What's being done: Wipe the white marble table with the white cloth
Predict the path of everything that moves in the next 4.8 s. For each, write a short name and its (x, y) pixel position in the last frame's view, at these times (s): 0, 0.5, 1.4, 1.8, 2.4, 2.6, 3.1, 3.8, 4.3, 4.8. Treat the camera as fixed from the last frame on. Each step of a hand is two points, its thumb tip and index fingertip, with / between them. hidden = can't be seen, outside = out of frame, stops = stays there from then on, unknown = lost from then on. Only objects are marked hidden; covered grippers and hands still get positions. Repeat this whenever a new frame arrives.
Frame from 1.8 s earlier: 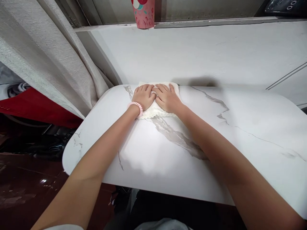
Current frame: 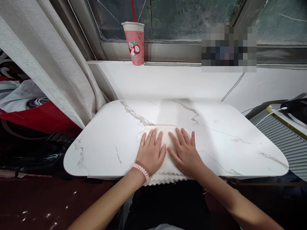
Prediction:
white cloth: (166, 155) (166, 155) (196, 147) (191, 122) (185, 109) (184, 108) (184, 108) (191, 121) (205, 155) (192, 158)
left hand: (164, 145)/(162, 133) (163, 145)/(164, 132) (199, 142)/(193, 128) (191, 117)/(188, 109) (186, 103)/(184, 99) (186, 103)/(184, 98) (186, 101)/(184, 98) (191, 116)/(188, 109) (206, 149)/(203, 134) (193, 151)/(192, 137)
right hand: (169, 148)/(169, 134) (165, 148)/(161, 135) (199, 135)/(193, 130) (193, 113)/(188, 109) (187, 101)/(183, 97) (186, 101)/(184, 97) (187, 99)/(185, 96) (194, 113)/(192, 108) (209, 143)/(204, 131) (196, 145)/(191, 134)

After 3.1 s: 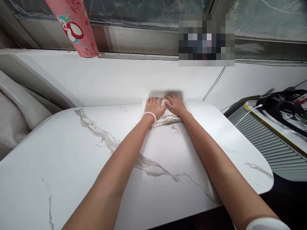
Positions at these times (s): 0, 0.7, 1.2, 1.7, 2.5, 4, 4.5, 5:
white cloth: (164, 112) (171, 130) (187, 181) (170, 190) (150, 121) (135, 118) (130, 162) (120, 202)
left hand: (164, 105)/(162, 100) (170, 124)/(167, 114) (188, 172)/(184, 150) (171, 180)/(171, 157) (147, 114)/(148, 108) (133, 112)/(134, 105) (125, 154)/(128, 139) (116, 187)/(122, 162)
right hand: (166, 102)/(164, 98) (174, 120)/(171, 112) (191, 164)/(184, 147) (175, 171)/(169, 153) (151, 114)/(150, 109) (137, 111)/(137, 105) (130, 155)/(129, 141) (124, 197)/(115, 175)

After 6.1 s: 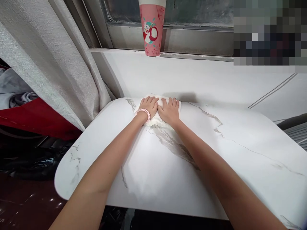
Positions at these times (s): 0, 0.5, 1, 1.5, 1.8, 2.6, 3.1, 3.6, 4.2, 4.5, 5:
white cloth: (158, 112) (149, 107) (144, 115) (121, 167) (98, 180) (115, 127) (127, 108) (128, 106) (116, 129) (88, 178) (114, 190)
left hand: (156, 102)/(158, 99) (147, 99)/(148, 95) (141, 108)/(141, 102) (116, 155)/(119, 138) (92, 169)/(98, 147) (112, 120)/(117, 112) (125, 101)/(128, 97) (125, 100)/(128, 96) (110, 124)/(112, 115) (84, 167)/(87, 148) (109, 182)/(111, 157)
right hand: (159, 106)/(163, 99) (149, 100)/(152, 96) (144, 111)/(147, 103) (117, 164)/(118, 142) (92, 180)/(95, 151) (113, 123)/(114, 114) (126, 104)/(126, 99) (127, 102)/(127, 98) (112, 126)/(112, 117) (85, 174)/(86, 153) (111, 192)/(110, 165)

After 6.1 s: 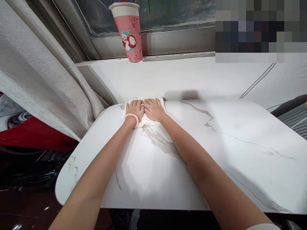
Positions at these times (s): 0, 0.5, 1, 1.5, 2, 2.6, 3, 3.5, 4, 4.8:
white cloth: (144, 112) (160, 111) (163, 129) (176, 180) (197, 179) (185, 132) (183, 112) (187, 110) (210, 136) (257, 179)
left hand: (142, 105)/(142, 102) (157, 104)/(156, 100) (161, 123)/(159, 115) (174, 166)/(170, 148) (194, 165)/(187, 146) (183, 124)/(179, 113) (183, 104)/(180, 98) (191, 104)/(188, 96) (231, 140)/(213, 118) (264, 173)/(252, 152)
right hand: (146, 108)/(141, 104) (162, 106)/(157, 102) (165, 126)/(161, 118) (180, 171)/(169, 153) (200, 170)/(188, 150) (186, 125)/(180, 116) (186, 106)/(184, 98) (191, 103)/(187, 98) (215, 124)/(208, 114) (259, 166)/(247, 145)

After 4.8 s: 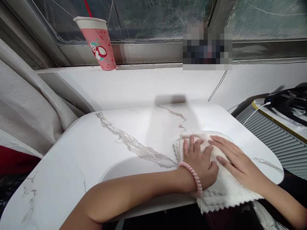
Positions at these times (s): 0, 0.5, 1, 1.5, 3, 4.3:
white cloth: (215, 170) (191, 131) (177, 114) (176, 114) (179, 181) (151, 135)
left hand: (218, 164)/(212, 148) (195, 125)/(193, 116) (179, 106)/(177, 102) (177, 107)/(175, 102) (179, 172)/(178, 151) (151, 129)/(153, 120)
right hand: (216, 159)/(208, 142) (195, 120)/(191, 115) (179, 105)/(178, 101) (178, 106)/(177, 102) (181, 170)/(177, 148) (153, 128)/(153, 120)

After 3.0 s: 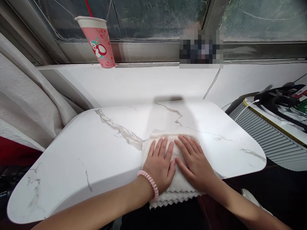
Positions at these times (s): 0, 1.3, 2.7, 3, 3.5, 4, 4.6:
white cloth: (174, 169) (149, 130) (141, 112) (134, 114) (129, 140) (119, 186) (92, 193)
left hand: (174, 161)/(174, 143) (149, 124)/(150, 116) (139, 107)/(141, 102) (132, 109)/(133, 103) (126, 135)/(129, 125) (120, 179)/(125, 156) (95, 185)/(98, 159)
right hand: (176, 159)/(172, 140) (151, 123)/(150, 116) (141, 106)/(141, 102) (134, 108)/(134, 103) (130, 134)/(131, 124) (123, 180)/(120, 157) (96, 184)/(98, 160)

